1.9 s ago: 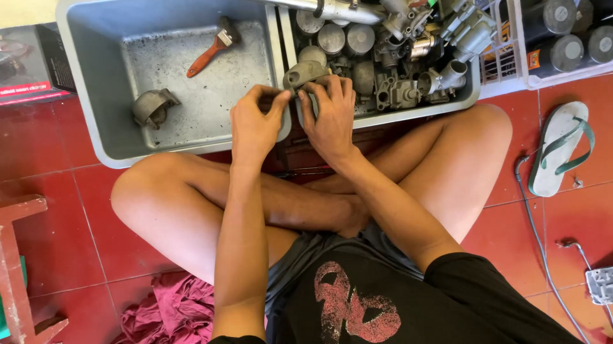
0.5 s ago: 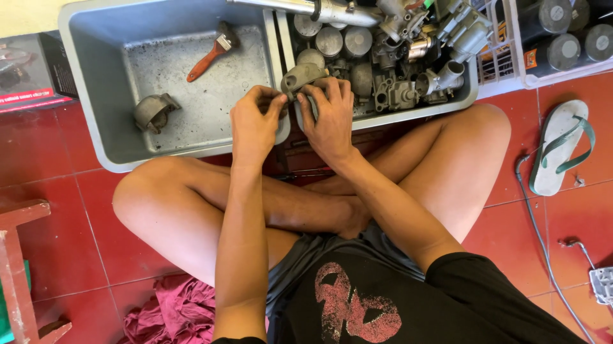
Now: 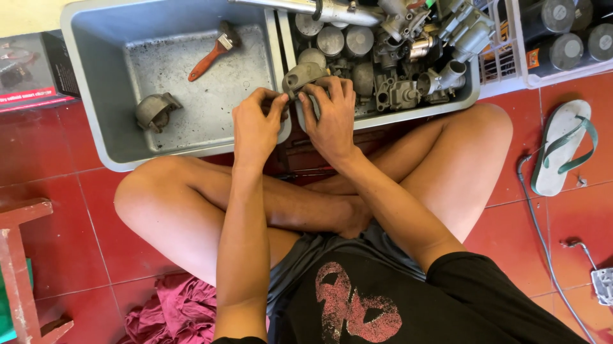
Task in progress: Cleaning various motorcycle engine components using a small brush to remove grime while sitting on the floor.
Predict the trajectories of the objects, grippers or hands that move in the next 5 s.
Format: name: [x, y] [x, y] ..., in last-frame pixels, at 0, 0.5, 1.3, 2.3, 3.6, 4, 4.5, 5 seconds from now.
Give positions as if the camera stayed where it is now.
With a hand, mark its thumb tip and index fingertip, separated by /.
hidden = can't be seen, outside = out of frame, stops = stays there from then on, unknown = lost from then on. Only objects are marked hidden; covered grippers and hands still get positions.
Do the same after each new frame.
grey metal carburetor float bowl: [305, 77] [305, 78] [305, 76] [309, 81] [284, 116] [284, 114] stops
left hand: [283, 97]/[283, 103] [286, 103]/[284, 104] [287, 97]/[285, 107] [305, 95]/[300, 71] [272, 87]/[273, 89] [268, 85]/[274, 86] [260, 86]/[273, 78] [260, 84]/[270, 77]
right hand: [299, 91]/[303, 92] [301, 90]/[303, 92] [301, 90]/[304, 92] [309, 91]/[307, 90] [294, 104]/[294, 93] stops

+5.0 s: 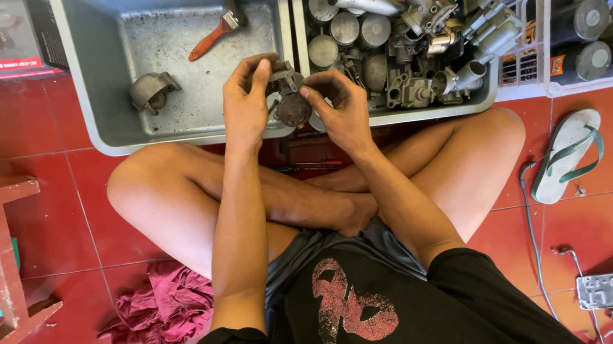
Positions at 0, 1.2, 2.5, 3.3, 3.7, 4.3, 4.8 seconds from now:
grey metal carburetor float bowl: [290, 97] [247, 75] [214, 67] [195, 98] [169, 108] [124, 126] [132, 118]
left hand: [267, 65]/[277, 58] [260, 82]/[247, 58] [185, 59]/[208, 36] [145, 79]/[188, 57] [117, 98]/[156, 70] [83, 133]/[96, 85] [80, 108]/[124, 89]
right hand: [302, 94]/[304, 85] [266, 60]/[267, 64] [322, 170]/[330, 167] [309, 164]/[316, 157] [313, 163]/[318, 153] [316, 155]/[321, 149] [207, 62]/[220, 62]

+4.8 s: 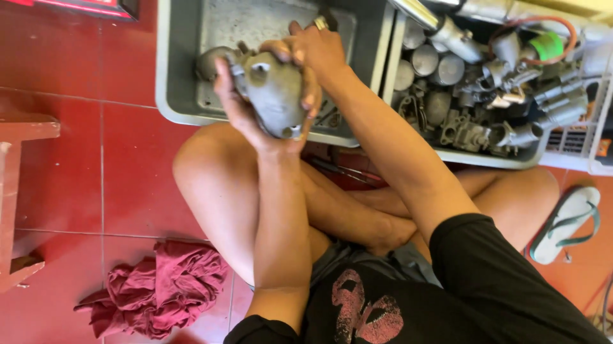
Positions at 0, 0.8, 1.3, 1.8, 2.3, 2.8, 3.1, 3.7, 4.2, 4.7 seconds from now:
grey metal carburetor float bowl: [273, 93] [395, 89] [415, 103] [419, 107] [431, 113] [436, 113] [430, 116] [409, 115] [399, 107] [399, 108]
small brush with orange handle: [319, 25] [507, 82] [477, 115] [494, 120] [526, 99] [490, 128] [475, 126] [477, 123] [439, 126] [429, 127]
left hand: [219, 65]/[285, 61] [378, 56]/[394, 58] [406, 83]/[413, 83] [419, 91]/[427, 86] [424, 97]/[423, 98] [435, 98]/[426, 99] [457, 141]/[434, 82] [405, 110]/[420, 74] [398, 82]/[414, 68] [411, 83]/[397, 78]
right hand: [288, 46]/[298, 49] [531, 96]/[529, 80] [463, 119]/[465, 106] [473, 121]/[472, 114] [508, 104]/[502, 101] [465, 109]/[461, 115] [447, 108]/[443, 134] [454, 102]/[446, 100] [392, 137]/[405, 114] [384, 130]/[404, 105]

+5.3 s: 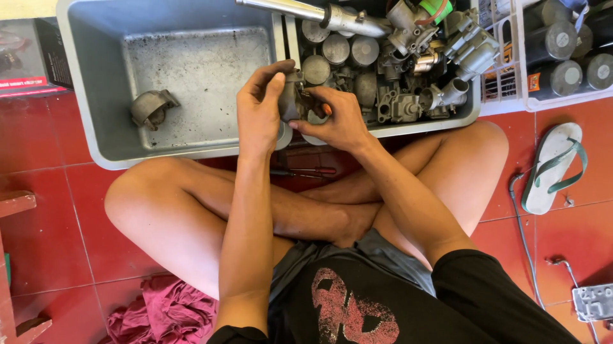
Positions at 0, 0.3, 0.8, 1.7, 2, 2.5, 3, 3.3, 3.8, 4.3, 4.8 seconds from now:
grey metal carburetor float bowl: [294, 97] [297, 97] [300, 98] [301, 99] [303, 98] [300, 95] [301, 94] [298, 92] [304, 94] [306, 87] [331, 96]
small brush with orange handle: [325, 109] [327, 109] [327, 109] [328, 108] [330, 107] [331, 106] [331, 106] [331, 105] [331, 106] [334, 103] [358, 102]
left hand: [280, 80]/[291, 67] [284, 87]/[293, 62] [284, 82]/[300, 67] [293, 88]/[288, 86] [289, 78]/[271, 84] [282, 76]/[278, 51] [283, 73]/[287, 65] [275, 74]/[288, 58] [286, 73]/[279, 69] [282, 70]/[285, 60] [310, 71]/[301, 80]
right hand: [294, 126]/[303, 96] [296, 125]/[305, 93] [297, 125]/[306, 86] [300, 125]/[305, 80] [299, 124]/[305, 82] [299, 122]/[308, 79] [300, 121]/[308, 79] [298, 121]/[309, 80] [301, 121]/[311, 79] [304, 113]/[323, 71] [333, 114]/[347, 76]

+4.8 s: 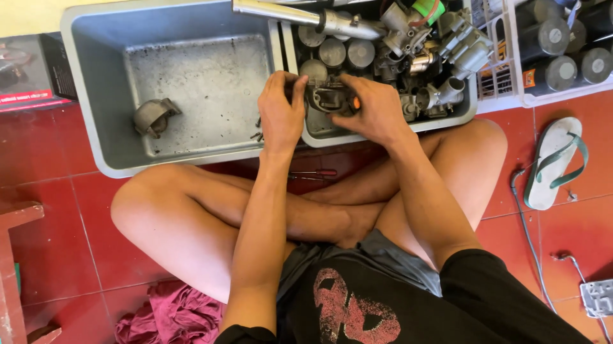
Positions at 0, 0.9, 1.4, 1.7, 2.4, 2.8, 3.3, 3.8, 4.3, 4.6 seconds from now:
grey metal carburetor float bowl: [329, 98] [340, 98] [341, 100] [339, 103] [342, 104] [347, 102] [346, 102] [339, 104] [345, 99] [338, 104]
small brush with orange handle: [355, 103] [365, 103] [369, 103] [369, 104] [372, 106] [379, 104] [378, 107] [368, 111] [374, 106] [365, 111]
left hand: [307, 75]/[298, 84] [303, 70]/[301, 99] [303, 78]/[302, 95] [304, 75]/[297, 112] [304, 80]/[299, 114] [314, 86]/[308, 96] [316, 84]/[304, 85] [296, 84]/[301, 121] [310, 88]/[310, 87] [298, 80]/[297, 109]
right hand: [331, 117]/[343, 79] [339, 119]/[353, 78] [341, 120]/[353, 80] [343, 121]/[352, 81] [347, 121]/[353, 84] [354, 121]/[357, 83] [353, 121]/[358, 84] [345, 116]/[347, 82] [345, 116]/[354, 80] [342, 117]/[348, 84]

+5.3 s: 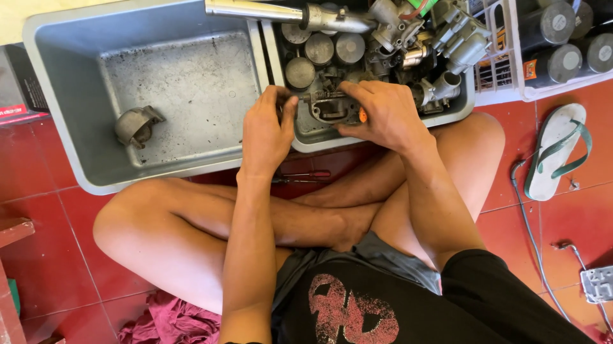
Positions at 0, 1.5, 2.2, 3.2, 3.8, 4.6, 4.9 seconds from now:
grey metal carburetor float bowl: [331, 108] [335, 99] [352, 88] [334, 99] [333, 87] stops
small brush with orange handle: [362, 115] [363, 108] [375, 94] [313, 106] [264, 125] [294, 150] [292, 151]
small metal screw: hidden hidden hidden hidden [251, 92] [327, 119] [322, 123]
left hand: [293, 97]/[290, 98] [278, 82]/[290, 119] [262, 70]/[271, 82] [285, 88]/[299, 82] [234, 99]/[249, 93] [312, 133]/[312, 122] [309, 130]/[311, 122]
right hand: [333, 124]/[343, 86] [337, 117]/[340, 78] [352, 110]/[361, 67] [340, 70]/[324, 94] [359, 108]/[353, 93] [348, 108]/[344, 96] [334, 122]/[332, 112]

